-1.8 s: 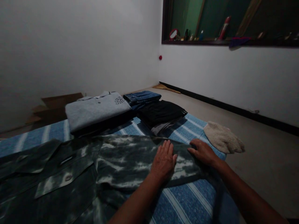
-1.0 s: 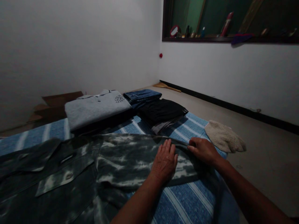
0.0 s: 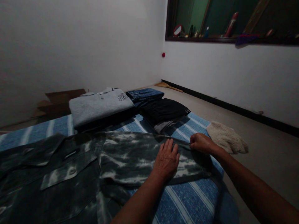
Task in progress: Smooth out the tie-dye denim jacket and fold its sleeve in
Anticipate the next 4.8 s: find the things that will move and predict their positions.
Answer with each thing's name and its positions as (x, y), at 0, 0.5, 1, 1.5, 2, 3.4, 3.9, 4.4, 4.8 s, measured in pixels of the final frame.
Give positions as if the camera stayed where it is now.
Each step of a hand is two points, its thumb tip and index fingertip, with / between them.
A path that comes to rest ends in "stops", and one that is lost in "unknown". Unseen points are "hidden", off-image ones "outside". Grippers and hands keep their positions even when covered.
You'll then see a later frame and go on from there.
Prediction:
right hand: (193, 146)/(191, 146) (194, 146)/(191, 147) (194, 148)/(193, 141) (193, 146)/(192, 143) (193, 146)/(195, 147) (185, 142)/(188, 146) (184, 146)/(182, 145) (176, 155)/(180, 145) (179, 156)/(183, 145)

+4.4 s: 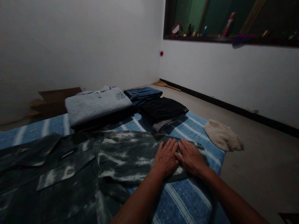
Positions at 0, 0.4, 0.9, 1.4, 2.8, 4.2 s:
green tie-dye denim jacket: (80, 179) (80, 179) (80, 179) (80, 178) (85, 177) (91, 180)
left hand: (178, 156)/(178, 144) (179, 156)/(172, 142) (179, 155)/(172, 142) (173, 141)/(173, 140) (165, 161)/(167, 161) (165, 186)/(168, 187)
right hand: (174, 153)/(178, 143) (177, 154)/(181, 143) (178, 153)/(181, 143) (181, 147)/(180, 146) (187, 172)/(189, 184) (205, 212)/(196, 211)

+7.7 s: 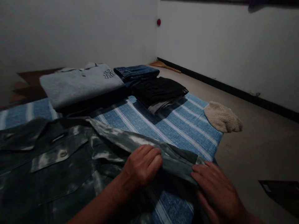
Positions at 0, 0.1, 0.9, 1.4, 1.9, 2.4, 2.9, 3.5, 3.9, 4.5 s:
green tie-dye denim jacket: (73, 167) (70, 166) (71, 160) (71, 163) (59, 180) (64, 175) (63, 176) (59, 187) (59, 188) (59, 190)
left hand: (161, 159)/(161, 164) (163, 148)/(162, 154) (164, 123)/(167, 123) (166, 122)/(168, 119) (164, 130)/(158, 121) (164, 129)/(158, 119) (163, 129)/(157, 119) (164, 131)/(157, 121) (162, 132)/(156, 123) (138, 126)/(121, 121)
right hand: (204, 188)/(191, 178) (206, 170)/(195, 163) (192, 127)/(191, 126) (173, 140)/(176, 128) (175, 143)/(179, 131) (175, 140)/(182, 130) (161, 141)/(165, 127) (167, 138)/(170, 129) (163, 139)/(166, 127) (164, 139)/(166, 127)

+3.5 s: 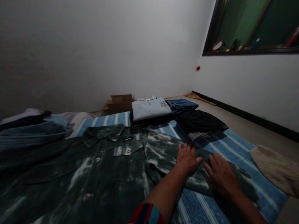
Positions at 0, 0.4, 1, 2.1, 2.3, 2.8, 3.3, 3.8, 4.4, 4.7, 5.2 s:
left hand: (201, 157)/(194, 145) (200, 156)/(193, 146) (177, 144)/(164, 136) (174, 145)/(164, 136) (174, 145)/(165, 136) (166, 146)/(161, 135) (170, 146)/(159, 135) (171, 144)/(160, 135) (171, 142)/(162, 135) unknown
right hand: (203, 164)/(207, 157) (199, 165)/(202, 153) (199, 166)/(202, 154) (193, 169)/(195, 157) (186, 159)/(185, 153) (165, 136)/(166, 139) (162, 135)/(163, 136) (163, 134)/(165, 136) (170, 150)/(170, 152) (163, 187)/(161, 169) (164, 192)/(160, 173)

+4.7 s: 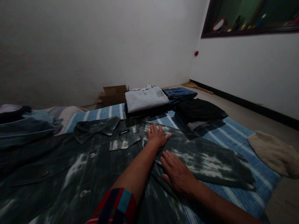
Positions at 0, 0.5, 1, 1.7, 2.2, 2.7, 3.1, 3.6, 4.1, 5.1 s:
right hand: (162, 178)/(160, 161) (164, 182)/(158, 165) (162, 182)/(158, 163) (169, 184)/(161, 166) (171, 150)/(171, 139) (171, 161)/(178, 145) (180, 165)/(186, 148) (178, 152)/(183, 139) (190, 154)/(198, 142) (203, 157)/(213, 146)

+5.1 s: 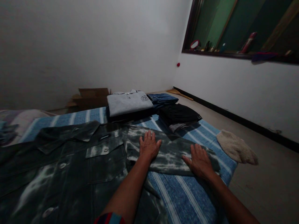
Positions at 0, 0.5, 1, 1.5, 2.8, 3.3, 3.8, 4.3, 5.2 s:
left hand: (160, 140)/(154, 133) (159, 140)/(153, 133) (177, 146)/(172, 138) (180, 148)/(174, 139) (173, 143)/(166, 135) (172, 142)/(164, 134) (169, 141)/(161, 133) unknown

